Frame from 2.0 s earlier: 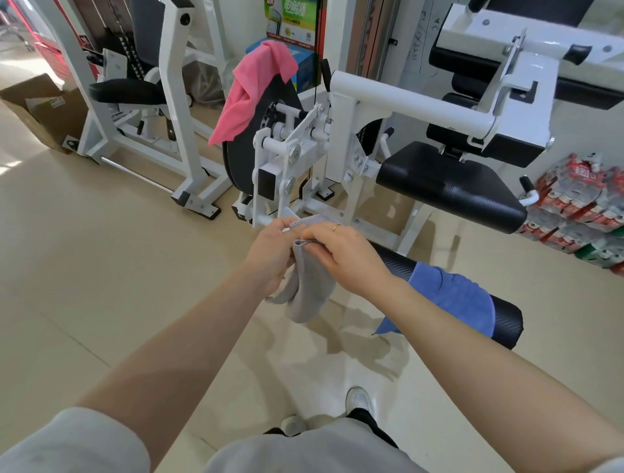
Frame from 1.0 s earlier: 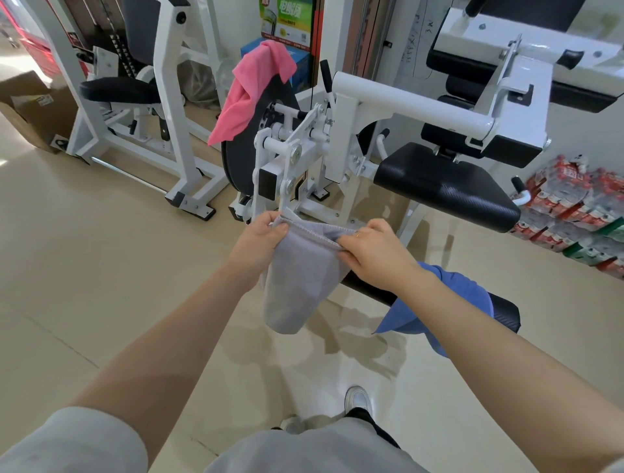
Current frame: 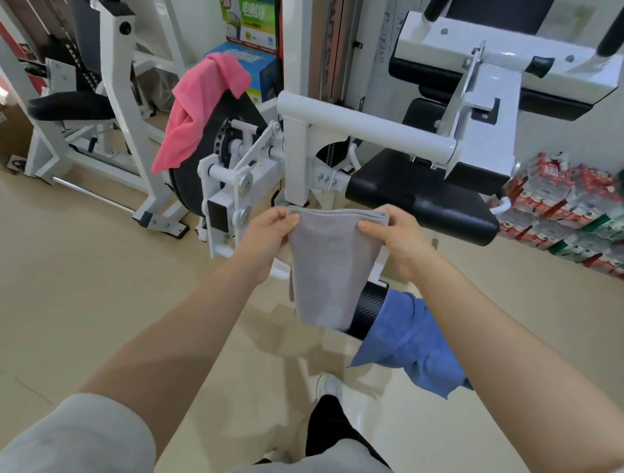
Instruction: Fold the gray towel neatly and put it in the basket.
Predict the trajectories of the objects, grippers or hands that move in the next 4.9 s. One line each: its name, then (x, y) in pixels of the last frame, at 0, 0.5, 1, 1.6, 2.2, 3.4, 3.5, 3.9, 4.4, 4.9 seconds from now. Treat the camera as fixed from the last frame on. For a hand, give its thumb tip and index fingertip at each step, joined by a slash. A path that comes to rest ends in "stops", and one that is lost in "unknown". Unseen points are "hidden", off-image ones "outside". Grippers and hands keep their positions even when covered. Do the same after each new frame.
gray towel: (331, 263) (344, 270) (335, 296) (341, 300) (339, 296) (351, 289) stops
left hand: (297, 217)/(301, 222) (314, 279)/(322, 276) (297, 306)/(304, 300) (323, 257)/(326, 257) (323, 249)/(330, 262) (328, 274)/(324, 283) (323, 276)/(321, 284) (323, 281)/(322, 282) (326, 269)/(322, 274) (323, 276)/(320, 285)
right hand: (357, 223)/(364, 221) (367, 302)/(374, 289) (345, 285)/(353, 293) (335, 260)/(328, 261) (325, 258)/(324, 248) (366, 260)/(367, 261) (365, 265)/(368, 265) (343, 265)/(328, 259) (330, 256)/(323, 258) (339, 259)/(335, 262)

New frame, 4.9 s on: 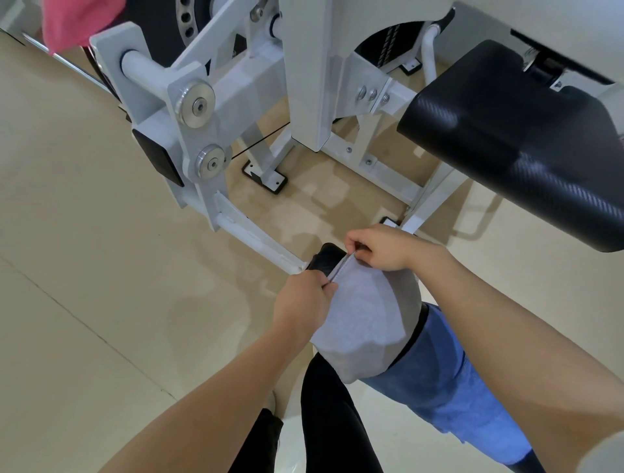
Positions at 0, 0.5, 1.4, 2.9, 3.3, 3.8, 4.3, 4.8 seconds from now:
gray towel: (367, 316) (369, 317) (369, 318) outside outside (403, 424) (335, 445) outside
left hand: (330, 278)/(321, 297) (330, 280)/(323, 293) (351, 296)/(344, 282) (285, 430)/(320, 395) (238, 434)/outside (315, 312)/(389, 343) (299, 373)/(321, 359) (327, 444)/(326, 380)
right hand: (362, 249)/(355, 255) (362, 251)/(365, 262) (384, 263)/(384, 274) outside/(368, 435) outside (482, 367)/(478, 420) (387, 414)/(371, 443) outside/(433, 436)

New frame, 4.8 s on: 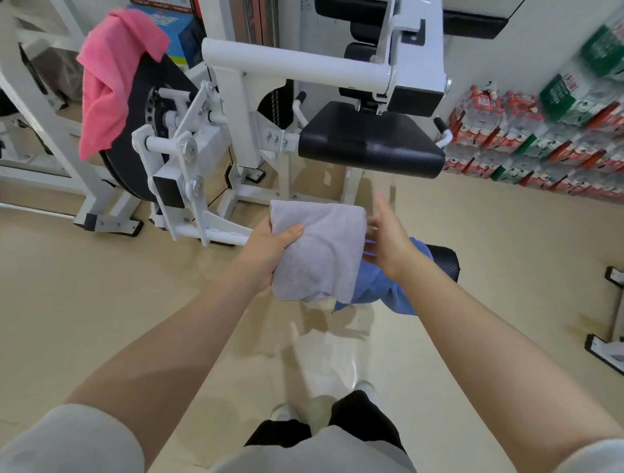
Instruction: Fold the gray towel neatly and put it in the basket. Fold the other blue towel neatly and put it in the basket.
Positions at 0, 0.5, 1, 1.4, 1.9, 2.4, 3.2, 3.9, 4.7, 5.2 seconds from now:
gray towel: (319, 251) (405, 277) (349, 382) outside hidden hidden hidden hidden hidden hidden
left hand: (304, 224)/(297, 216) (375, 225)/(387, 232) (302, 380)/(317, 363) outside unknown
right hand: (370, 197)/(349, 224) (440, 235)/(429, 244) (351, 355)/(338, 337) outside unknown

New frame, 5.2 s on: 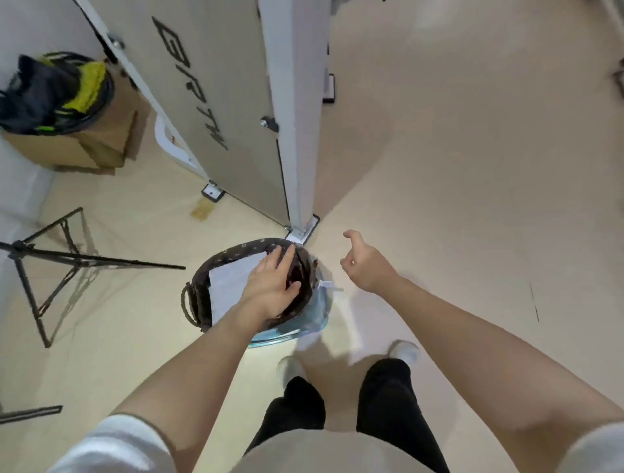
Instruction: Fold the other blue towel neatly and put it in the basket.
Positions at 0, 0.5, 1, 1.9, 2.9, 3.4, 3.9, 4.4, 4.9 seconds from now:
left hand: (298, 278)/(290, 241) (609, 281)/(612, 252) outside outside outside outside outside outside outside
right hand: (345, 258)/(345, 234) outside outside outside outside outside outside outside outside

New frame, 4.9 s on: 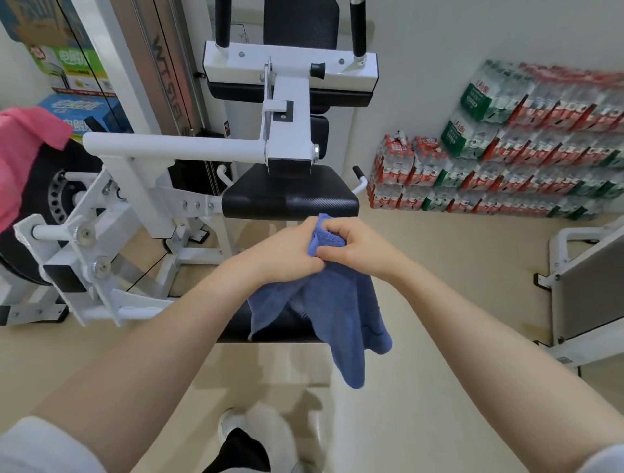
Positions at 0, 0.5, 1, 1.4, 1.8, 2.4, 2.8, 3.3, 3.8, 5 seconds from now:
blue towel: (331, 295) (311, 276) (326, 307) (341, 300) (331, 283) (340, 302) (327, 303) (336, 311) (302, 276) (279, 238)
left hand: (323, 257)/(330, 233) (267, 208)/(280, 219) (327, 245)/(334, 210) (306, 250)/(296, 263) (332, 231)/(340, 238) (311, 246)/(324, 243) (319, 238)/(333, 238) (340, 233)/(345, 238) (260, 173)/(271, 172) (201, 228)/(211, 223)
right hand: (316, 250)/(330, 254) (355, 254)/(363, 268) (317, 248)/(307, 243) (345, 253)/(351, 256) (345, 236)/(336, 212) (351, 239)/(350, 242) (329, 232)/(335, 238) (336, 233)/(343, 243) (327, 310)/(351, 321) (350, 230)/(344, 226)

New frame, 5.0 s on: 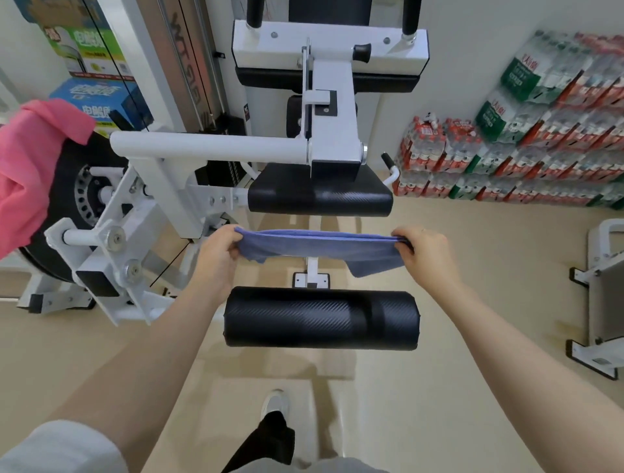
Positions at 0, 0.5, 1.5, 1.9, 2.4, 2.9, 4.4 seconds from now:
blue towel: (320, 247) (327, 337) (321, 326) (322, 322) (345, 314) (389, 330) (370, 334)
left hand: (238, 238)/(249, 232) (253, 338)/(256, 338) (247, 334)/(252, 335) (249, 343)/(255, 341) (350, 275)/(355, 294) (376, 282)/(383, 303) (333, 371)/(339, 360)
right hand: (401, 241)/(394, 235) (407, 347)/(405, 357) (349, 290)/(350, 289) (345, 289)/(351, 287) (342, 292)/(338, 274) (397, 282)/(396, 280) (434, 238)/(441, 253)

